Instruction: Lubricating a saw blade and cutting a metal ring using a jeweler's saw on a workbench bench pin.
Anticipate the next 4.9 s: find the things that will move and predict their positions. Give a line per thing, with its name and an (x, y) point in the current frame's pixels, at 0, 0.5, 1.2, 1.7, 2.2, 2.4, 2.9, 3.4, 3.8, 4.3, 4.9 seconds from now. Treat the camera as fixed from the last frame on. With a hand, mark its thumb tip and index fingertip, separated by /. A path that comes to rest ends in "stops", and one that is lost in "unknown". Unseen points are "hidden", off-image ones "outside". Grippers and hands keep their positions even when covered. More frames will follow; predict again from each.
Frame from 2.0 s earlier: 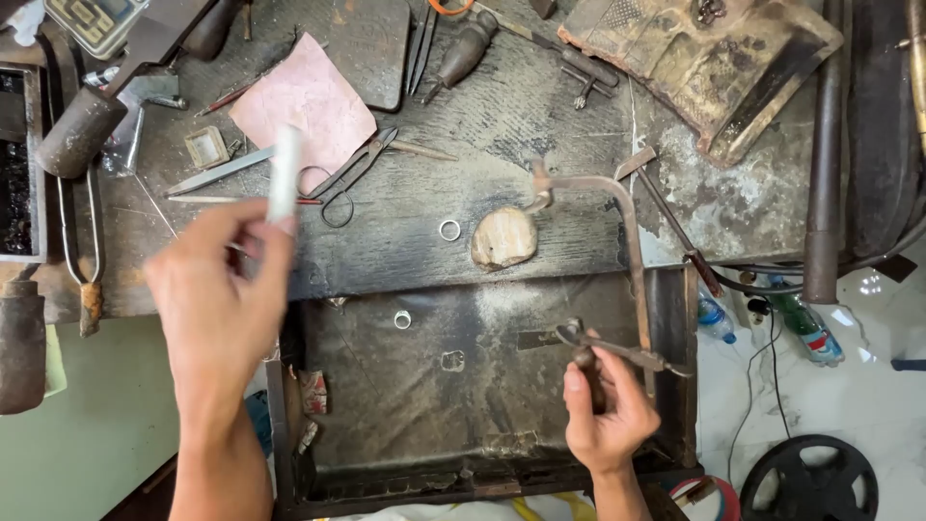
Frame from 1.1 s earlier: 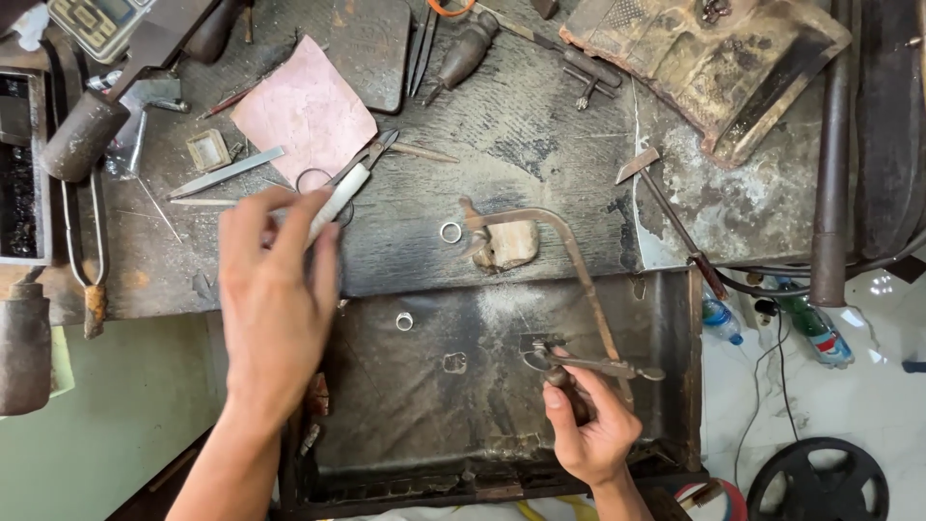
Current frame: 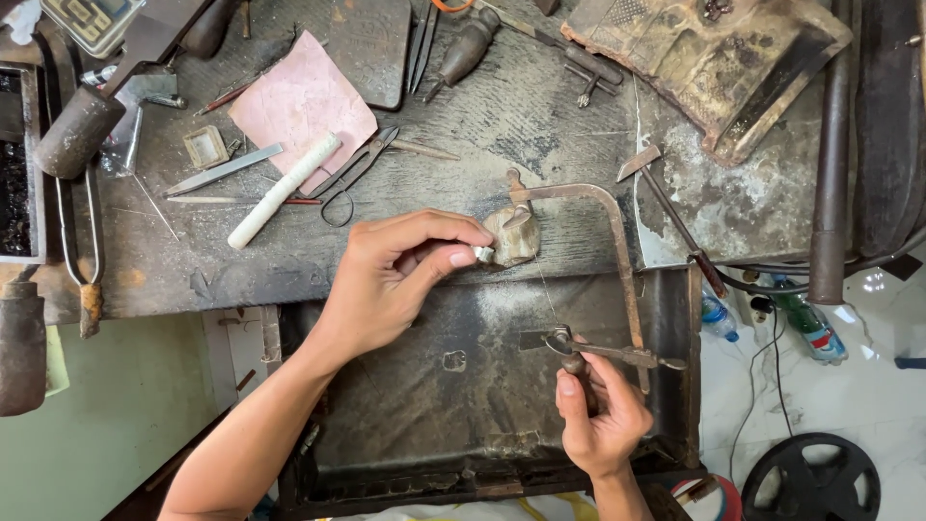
jeweler's saw: (627, 282) (628, 280) (632, 277) (633, 276) (633, 275) (632, 275) (613, 267) (567, 250) (556, 238) (557, 231) (558, 265)
silver ring: (483, 253) (476, 252) (489, 262) (488, 260) (485, 256) (486, 255) (496, 237) (516, 239) stops
left hand: (474, 251)/(486, 244) (487, 274)/(492, 239) (492, 285)/(491, 246) (491, 287)/(490, 241) (485, 271)/(469, 201) (487, 272)/(471, 201) (502, 254)/(500, 218) (512, 247)/(513, 228) (508, 243)/(512, 232) stops
right hand: (568, 378)/(578, 354) (571, 379)/(579, 354) (572, 377)/(582, 351) (571, 377)/(582, 352) (570, 378)/(584, 351) (570, 376)/(582, 348) (568, 381)/(596, 333) (556, 361)/(553, 331) (546, 348)/(545, 321) (544, 341)/(545, 314) (557, 370)/(557, 346)

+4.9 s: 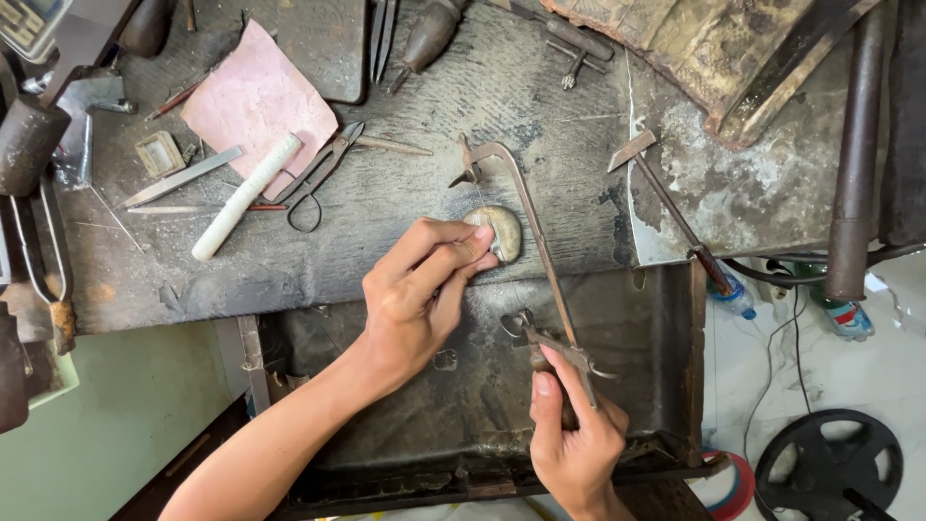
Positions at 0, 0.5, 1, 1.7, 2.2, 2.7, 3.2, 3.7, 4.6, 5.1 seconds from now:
jeweler's saw: (547, 268) (545, 247) (553, 274) (552, 256) (545, 250) (544, 243) (544, 241) (551, 273) (449, 282) (464, 276)
left hand: (481, 250)/(488, 241) (487, 252)/(491, 246) (490, 249)/(493, 244) (493, 250)/(488, 252) (495, 250)/(489, 249) (490, 248)/(486, 254) (492, 249)/(484, 261) (496, 249)/(484, 257) (480, 251)/(480, 231) (489, 251)/(484, 229)
right hand: (545, 381)/(546, 354) (541, 366)/(540, 334) (553, 394)/(553, 363) (546, 375)/(546, 344) (543, 366)/(545, 334) (540, 359)/(540, 329) (537, 354)/(535, 326) (546, 379)/(542, 352) (538, 362)/(547, 334) (537, 362)/(542, 333)

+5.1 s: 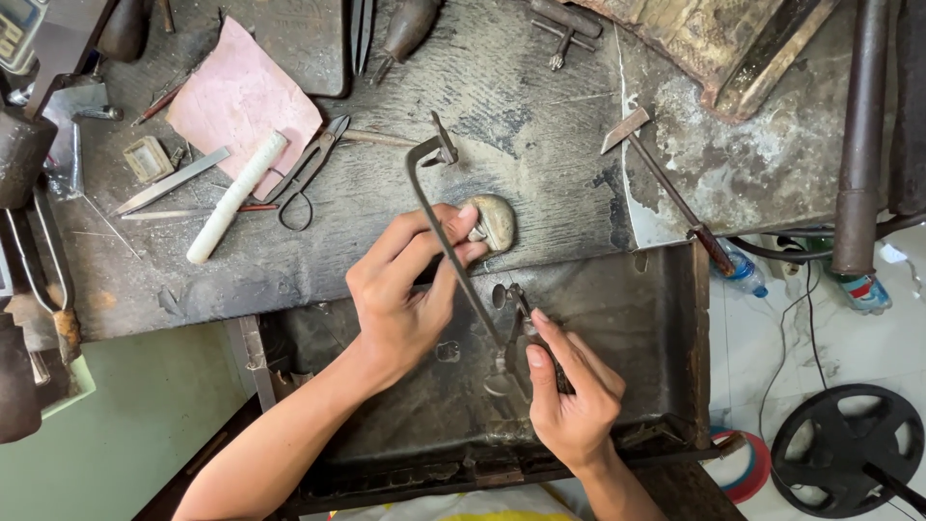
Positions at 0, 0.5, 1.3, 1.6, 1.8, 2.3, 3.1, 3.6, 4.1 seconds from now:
jeweler's saw: (456, 266) (453, 269) (442, 277) (438, 272) (437, 274) (432, 277) (427, 279) (430, 284) (443, 293)

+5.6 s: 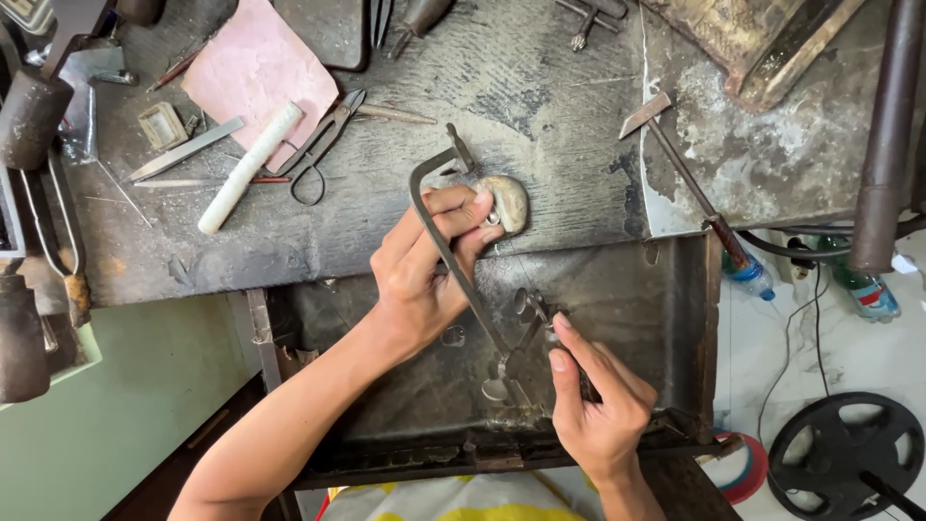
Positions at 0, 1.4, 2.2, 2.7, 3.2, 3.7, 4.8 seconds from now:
jeweler's saw: (460, 278) (544, 216) (529, 185) stops
silver ring: (492, 217) (487, 216) (509, 271) (521, 277) (535, 287) (535, 284) (540, 280)
left hand: (494, 224)/(485, 207) (495, 229)/(485, 211) (506, 286)/(502, 266) (508, 285)/(507, 261) (516, 299)/(515, 256) (505, 296)/(526, 297) (507, 312)/(493, 310)
right hand: (557, 353)/(558, 324) (625, 315)/(650, 284) (515, 292)/(521, 265) (522, 292)/(531, 270) (534, 296)/(552, 279) (534, 290)/(551, 278) (542, 290)/(555, 273)

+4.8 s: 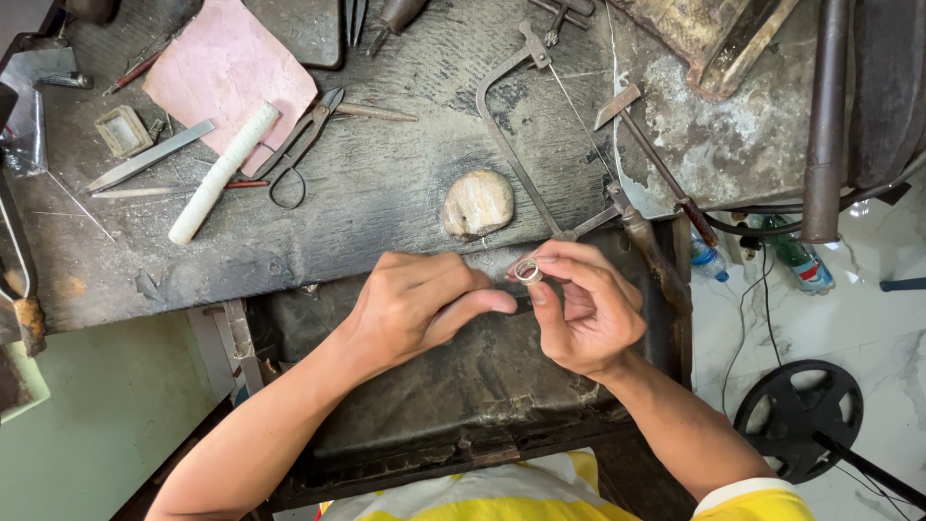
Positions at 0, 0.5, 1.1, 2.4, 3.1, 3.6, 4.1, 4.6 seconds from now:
jeweler's saw: (521, 171) (521, 171) (521, 171) (528, 190) (528, 195) (527, 193) (540, 173) (569, 202)
silver ring: (527, 269) (512, 278) (504, 276) (425, 224) stops
red-handled needle file: (179, 190) (179, 190) (179, 190) (179, 190) (179, 190) (179, 190) (179, 190) (245, 186)
left hand: (505, 299)/(490, 299) (509, 290)/(507, 290) (505, 286)/(502, 262) (379, 225)/(391, 206) (433, 262)/(485, 238) (505, 286)/(480, 300) (470, 324)/(496, 317) (227, 184)/(202, 172)
right hand: (533, 277)/(544, 260) (527, 282)/(528, 271) (521, 290)/(523, 288) (612, 210)/(624, 199) (620, 220)/(648, 202) (617, 222)/(646, 200) (628, 232)/(646, 213) (575, 280)/(574, 253)

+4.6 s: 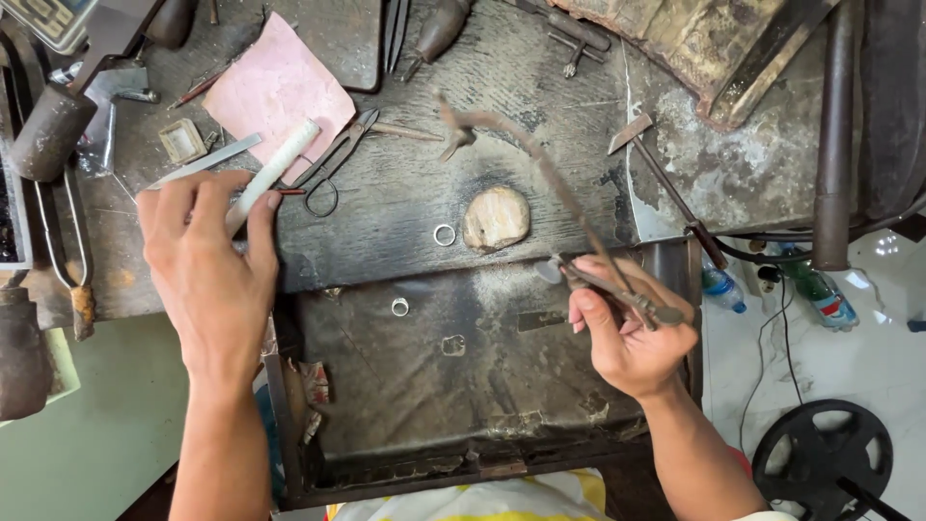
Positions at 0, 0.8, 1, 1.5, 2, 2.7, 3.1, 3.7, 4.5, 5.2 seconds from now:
jeweler's saw: (579, 217) (452, 289) (449, 287) (502, 254) (576, 230) (561, 233) (536, 233) (515, 223) (515, 220) (514, 250)
white wax stick: (266, 179) (432, 289) (402, 271) (227, 97) (222, 72) stops
silver ring: (444, 234) (444, 234) (444, 234) (444, 234) (444, 234) (500, 222) stops
red-handled needle file: (285, 191) (247, 192) stops
left hand: (268, 189)/(247, 178) (418, 297)/(442, 315) (382, 278)/(415, 300) (232, 112)/(229, 131) (439, 240)/(434, 206) (503, 229)/(494, 219) (496, 224)/(496, 214) (491, 225)/(488, 222) (486, 222)/(489, 221) (487, 216)/(487, 224)
right hand: (583, 292)/(583, 266) (511, 335)/(514, 315) (508, 333)/(510, 311) (537, 317)/(538, 297) (560, 309)/(562, 280) (546, 350)/(553, 303) (540, 333)/(553, 300) (539, 325)/(539, 298) (538, 319)/(538, 295) (544, 349)/(548, 323)

